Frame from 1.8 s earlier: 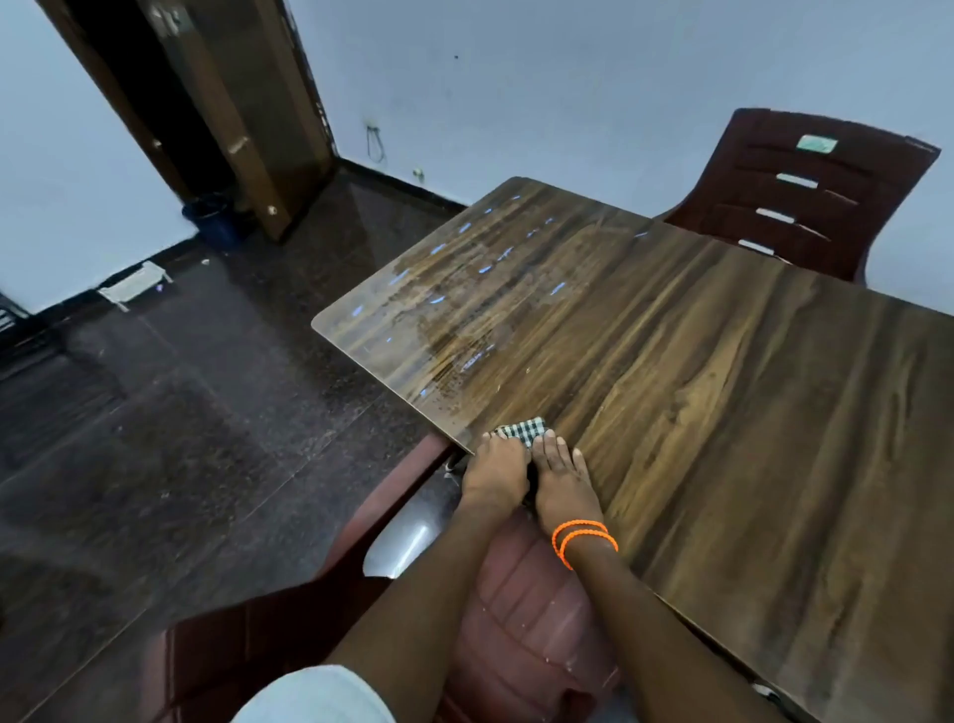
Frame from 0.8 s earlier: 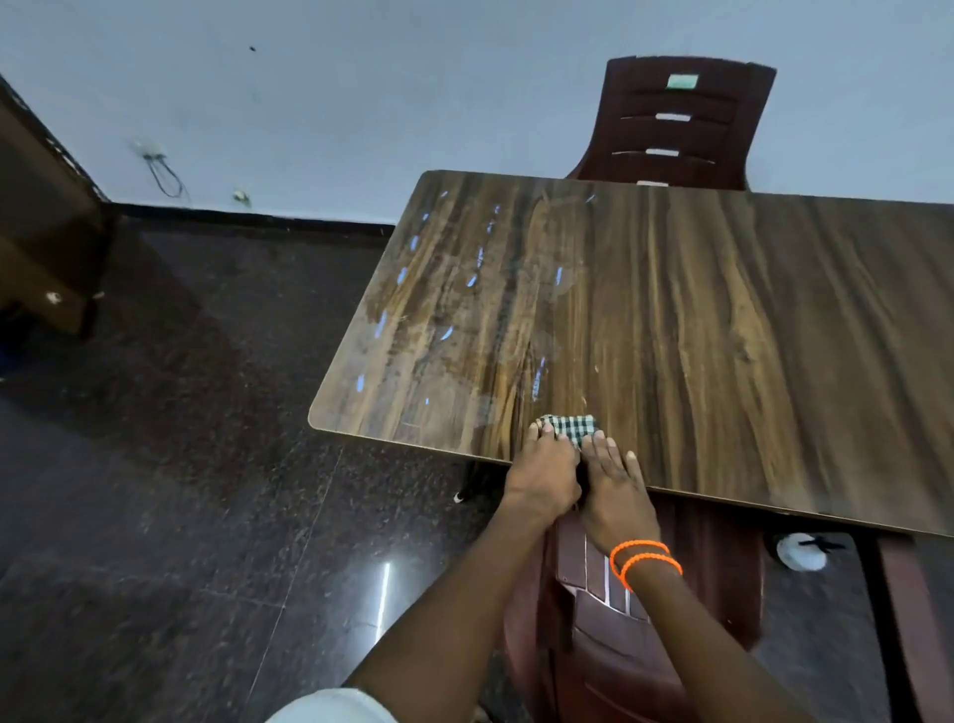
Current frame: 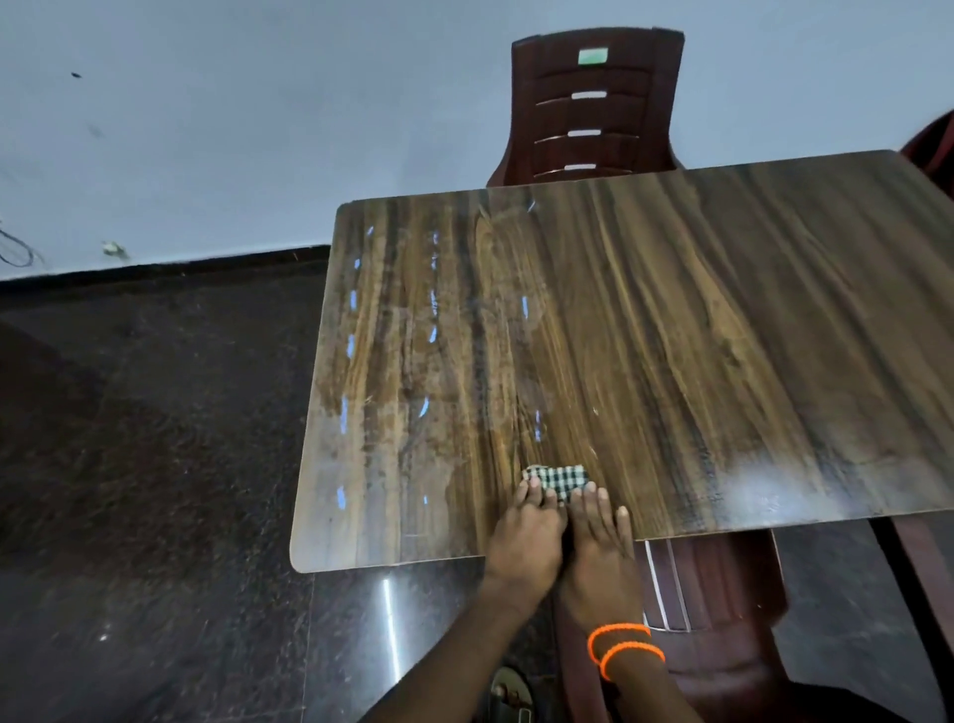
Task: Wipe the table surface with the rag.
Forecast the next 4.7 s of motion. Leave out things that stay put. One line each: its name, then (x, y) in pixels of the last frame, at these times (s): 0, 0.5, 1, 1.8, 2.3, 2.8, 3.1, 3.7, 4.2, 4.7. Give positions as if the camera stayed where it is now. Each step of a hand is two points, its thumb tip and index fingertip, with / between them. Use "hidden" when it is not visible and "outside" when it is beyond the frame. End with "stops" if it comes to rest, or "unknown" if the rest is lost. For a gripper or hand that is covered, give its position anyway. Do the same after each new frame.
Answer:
green and white checkered rag: (558, 486) (505, 400) (565, 420) (514, 386) (521, 303) (532, 331) (532, 274) (512, 323) (475, 258) (526, 278)
left hand: (551, 534)/(558, 525) (495, 412)/(501, 401) (538, 462)/(549, 439) (494, 423)/(506, 414) (505, 323)/(515, 320) (516, 360)/(526, 358) (513, 299)/(529, 291) (504, 352)/(514, 350) (461, 282)/(478, 271) (512, 292)/(525, 303)
right hand: (571, 560)/(580, 500) (496, 466)/(525, 416) (552, 483)/(580, 443) (517, 441)/(533, 402) (525, 350)/(540, 320) (535, 371)/(549, 343) (534, 307)/(549, 284) (523, 367)/(530, 340) (484, 287)/(493, 273) (532, 317)/(544, 299)

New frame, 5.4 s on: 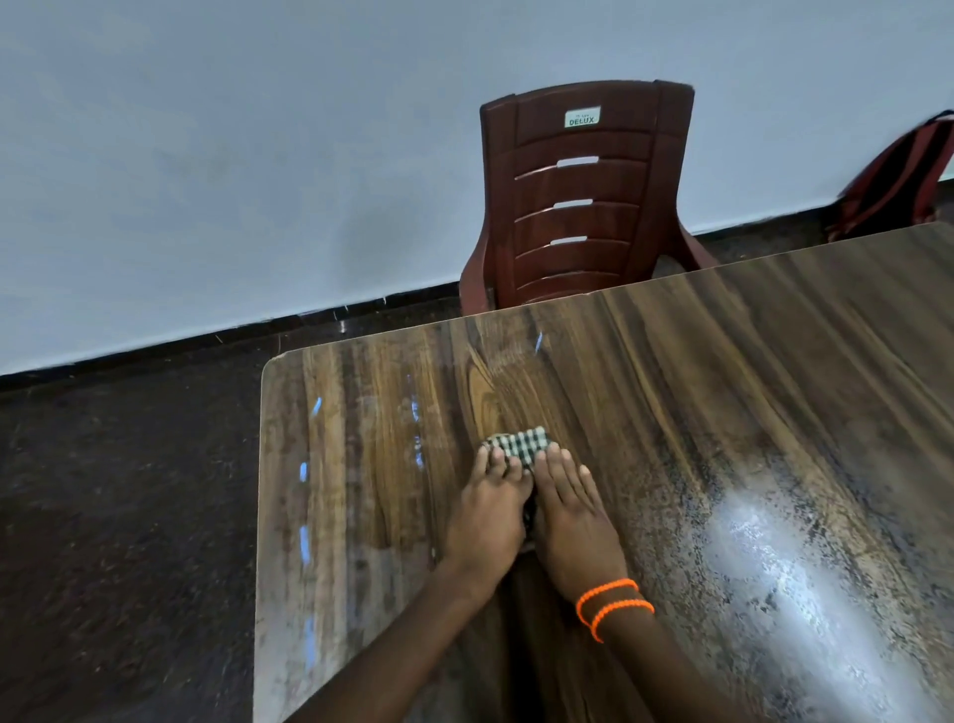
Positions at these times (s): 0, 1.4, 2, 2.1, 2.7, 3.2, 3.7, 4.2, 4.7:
green and white checkered rag: (520, 452) (592, 355) (537, 291) (513, 295) (449, 367) (434, 329) (410, 424) (389, 330) (385, 438)
left hand: (521, 503)/(529, 476) (583, 383)/(590, 355) (533, 309)/(535, 309) (505, 318)/(511, 312) (446, 405)/(454, 373) (423, 352)/(428, 352) (404, 478)/(423, 448) (381, 353)/(389, 352) (385, 486)/(400, 454)
right hand: (545, 507)/(543, 465) (587, 400)/(613, 361) (546, 323)/(558, 289) (522, 324)/(534, 289) (467, 414)/(471, 362) (452, 366)/(458, 324) (440, 480)/(437, 436) (412, 364)/(413, 322) (418, 487)/(413, 446)

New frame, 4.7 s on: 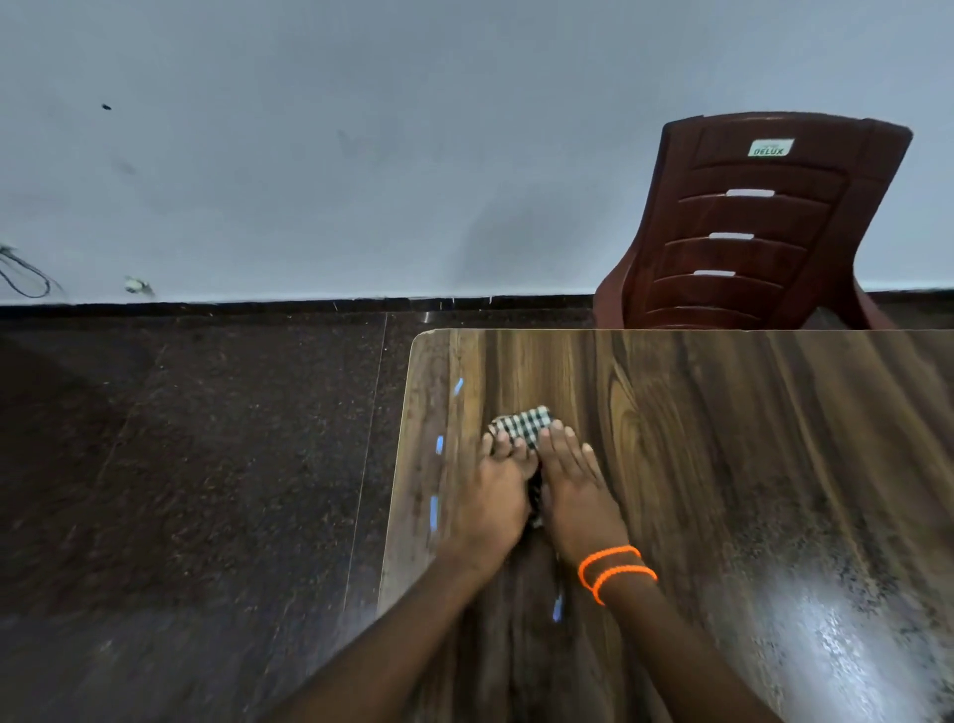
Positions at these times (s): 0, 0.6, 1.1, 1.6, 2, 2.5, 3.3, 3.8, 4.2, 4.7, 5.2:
green and white checkered rag: (523, 432) (484, 429) (588, 532) (479, 558) (567, 654) outside outside outside outside outside outside
left hand: (520, 478)/(533, 451) (478, 462)/(488, 448) (590, 589)/(595, 547) (465, 629)/(496, 576) outside/(591, 691) outside outside outside outside outside outside
right hand: (550, 488)/(546, 446) (511, 470)/(511, 424) (617, 598)/(616, 539) (514, 631)/(508, 573) outside/(601, 658) outside outside outside outside outside outside

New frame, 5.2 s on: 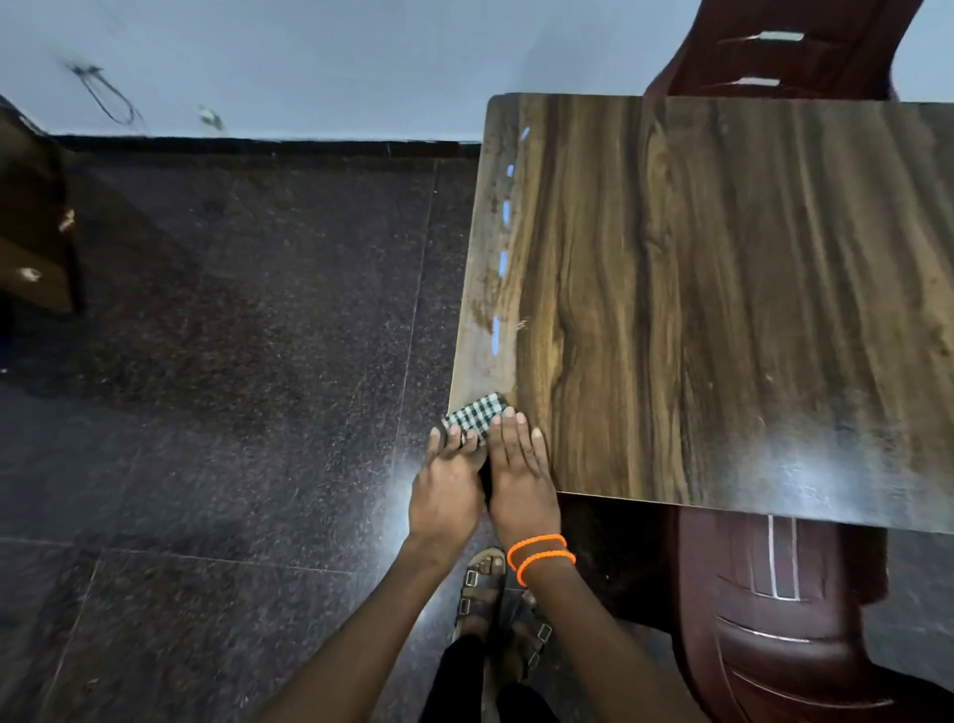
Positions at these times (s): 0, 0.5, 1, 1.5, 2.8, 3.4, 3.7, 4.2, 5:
green and white checkered rag: (479, 419) (500, 401) (460, 427) (494, 322) (492, 275) (497, 284) (471, 325) (500, 373) (499, 251)
left hand: (478, 478)/(490, 444) (497, 452)/(506, 427) (466, 483)/(474, 450) (486, 344)/(497, 325) (462, 297)/(465, 288) (477, 303)/(474, 302) (452, 340)/(454, 345) (480, 402)/(493, 392) (466, 264)/(487, 266)
right hand: (508, 470)/(504, 425) (531, 446)/(531, 406) (495, 477)/(491, 431) (519, 368)/(519, 335) (488, 297)/(500, 292) (505, 309)/(509, 293) (479, 351)/(478, 334) (510, 403)/(510, 381) (503, 278)/(507, 263)

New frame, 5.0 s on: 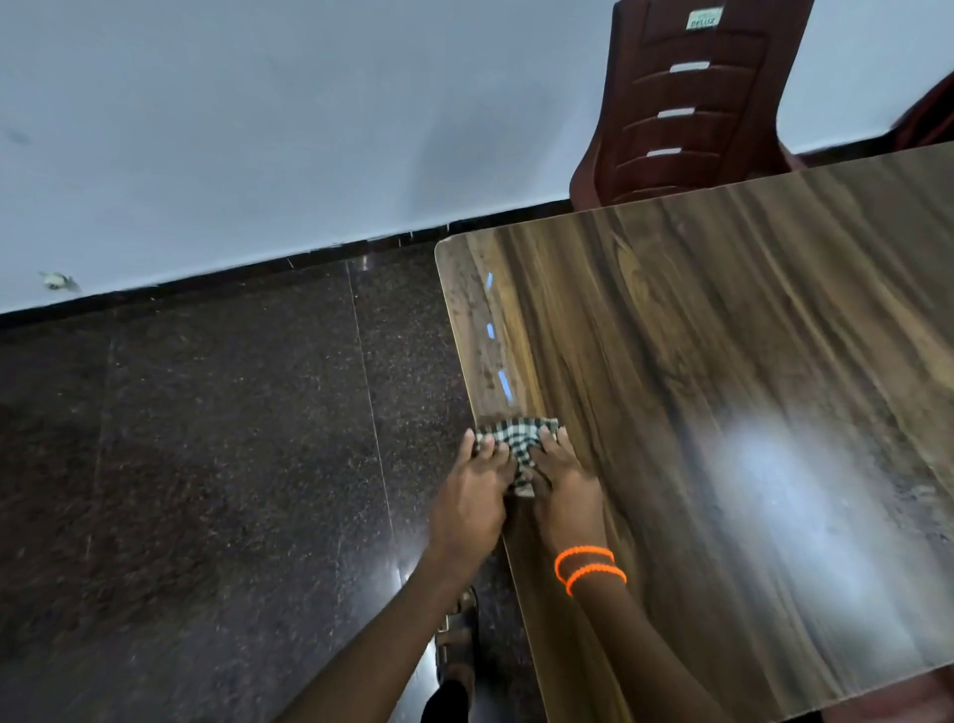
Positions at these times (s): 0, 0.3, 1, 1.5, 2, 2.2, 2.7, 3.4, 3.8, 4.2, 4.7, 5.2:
green and white checkered rag: (520, 444) (558, 404) (532, 393) (479, 316) (518, 297) (500, 272) (507, 296) (459, 242) (461, 292) (494, 379) (594, 539) (695, 692)
left hand: (494, 480)/(511, 463) (540, 420)/(546, 422) (508, 418)/(524, 410) (457, 338)/(472, 332) (499, 303)/(501, 304) (481, 265)/(477, 277) (486, 296)/(491, 301) (437, 256)/(455, 259) (441, 303)/(456, 314) (475, 392)/(487, 401) (579, 564)/(580, 564) outside
right hand: (536, 475)/(533, 454) (569, 433)/(569, 415) (549, 429)/(538, 411) (499, 335)/(492, 324) (528, 323)/(528, 312) (513, 295)/(512, 285) (519, 319)/(513, 306) (474, 260)/(473, 249) (481, 306)/(475, 296) (513, 399)/(506, 382) (617, 564)/(605, 540) outside/(703, 697)

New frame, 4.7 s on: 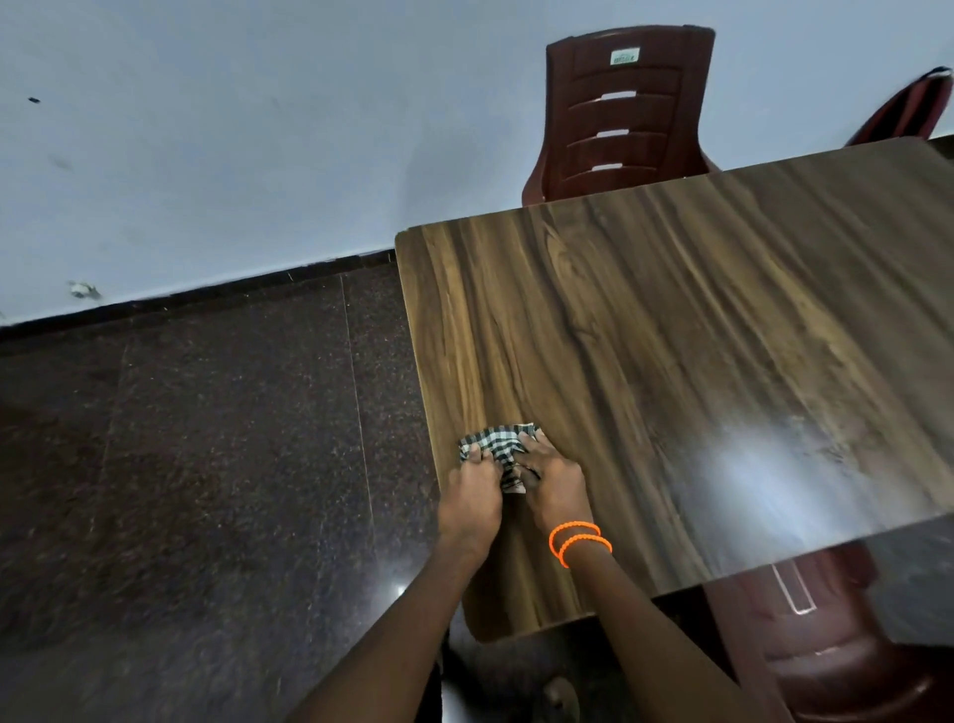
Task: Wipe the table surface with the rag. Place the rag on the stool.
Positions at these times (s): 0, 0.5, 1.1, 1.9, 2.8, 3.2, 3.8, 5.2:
green and white checkered rag: (504, 450) (579, 566) (594, 588) (691, 668) outside outside outside outside
left hand: (486, 463)/(492, 470) (556, 595)/(569, 595) (567, 584)/(564, 564) (680, 651)/(678, 626) outside outside outside outside
right hand: (525, 473)/(516, 455) (607, 600)/(589, 575) (606, 589)/(625, 592) (709, 687)/(744, 699) outside outside outside outside

